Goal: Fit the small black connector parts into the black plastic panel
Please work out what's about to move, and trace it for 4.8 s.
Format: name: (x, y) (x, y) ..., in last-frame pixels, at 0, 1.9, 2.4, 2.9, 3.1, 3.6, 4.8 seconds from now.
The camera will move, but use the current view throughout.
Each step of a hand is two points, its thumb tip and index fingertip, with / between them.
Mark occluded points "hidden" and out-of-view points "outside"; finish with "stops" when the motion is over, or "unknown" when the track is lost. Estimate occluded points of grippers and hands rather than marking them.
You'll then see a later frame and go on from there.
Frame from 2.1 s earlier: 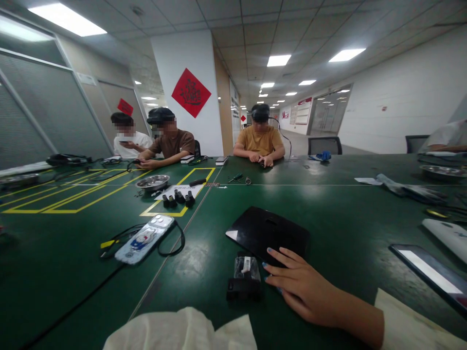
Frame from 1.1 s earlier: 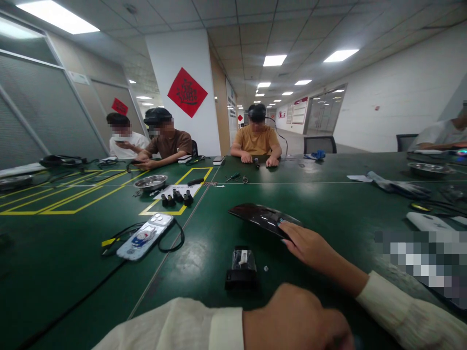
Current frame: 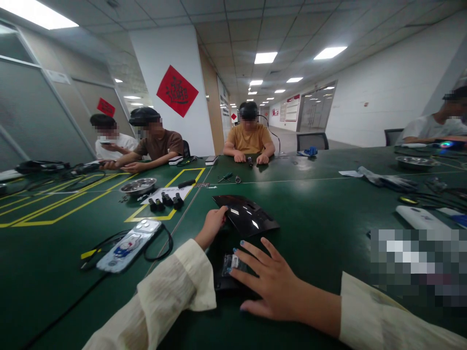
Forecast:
black plastic panel: (247, 215) hidden (257, 232) (257, 231) (262, 226) (275, 226) (271, 238)
small black connector bracket with white label: (230, 270) (278, 214) (272, 218) (268, 218) (270, 218) (291, 215) hidden
small silver screw: (258, 273) (258, 273) (258, 273) (258, 273) (258, 273) hidden (250, 235)
right hand: (248, 310)/(232, 274) (294, 213)/(293, 205) (288, 214)/(286, 202) (280, 213)/(278, 202) (286, 211)/(284, 203) (294, 221)/(291, 209) (285, 236)/(277, 224)

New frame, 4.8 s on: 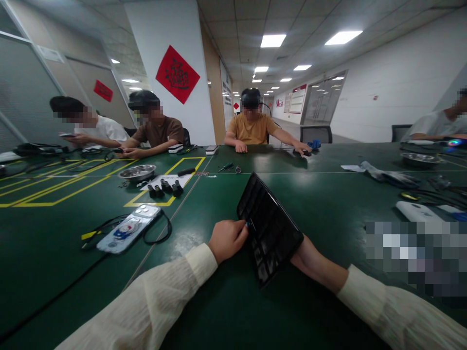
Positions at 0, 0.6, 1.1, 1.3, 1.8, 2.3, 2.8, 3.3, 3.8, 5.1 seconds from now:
small silver screw: (247, 224) (246, 220) (237, 214) (234, 211) (226, 206) (234, 216) (235, 215) (236, 218) (236, 223) hidden
left hand: (248, 227)/(242, 237) (245, 223)/(241, 227) (249, 227)/(252, 213) (249, 227)/(252, 213) (228, 211)/(226, 211) (234, 219)/(228, 211) (234, 218)/(232, 214) (235, 220)/(234, 216) (232, 220)/(232, 216) (237, 221)/(229, 228)
right hand: (283, 226)/(275, 214) (286, 223)/(276, 217) (286, 222)/(277, 220) (287, 222)/(277, 220) (288, 223)/(276, 223) (288, 223)/(276, 224) (287, 223)/(277, 222) (286, 225)/(277, 225) stops

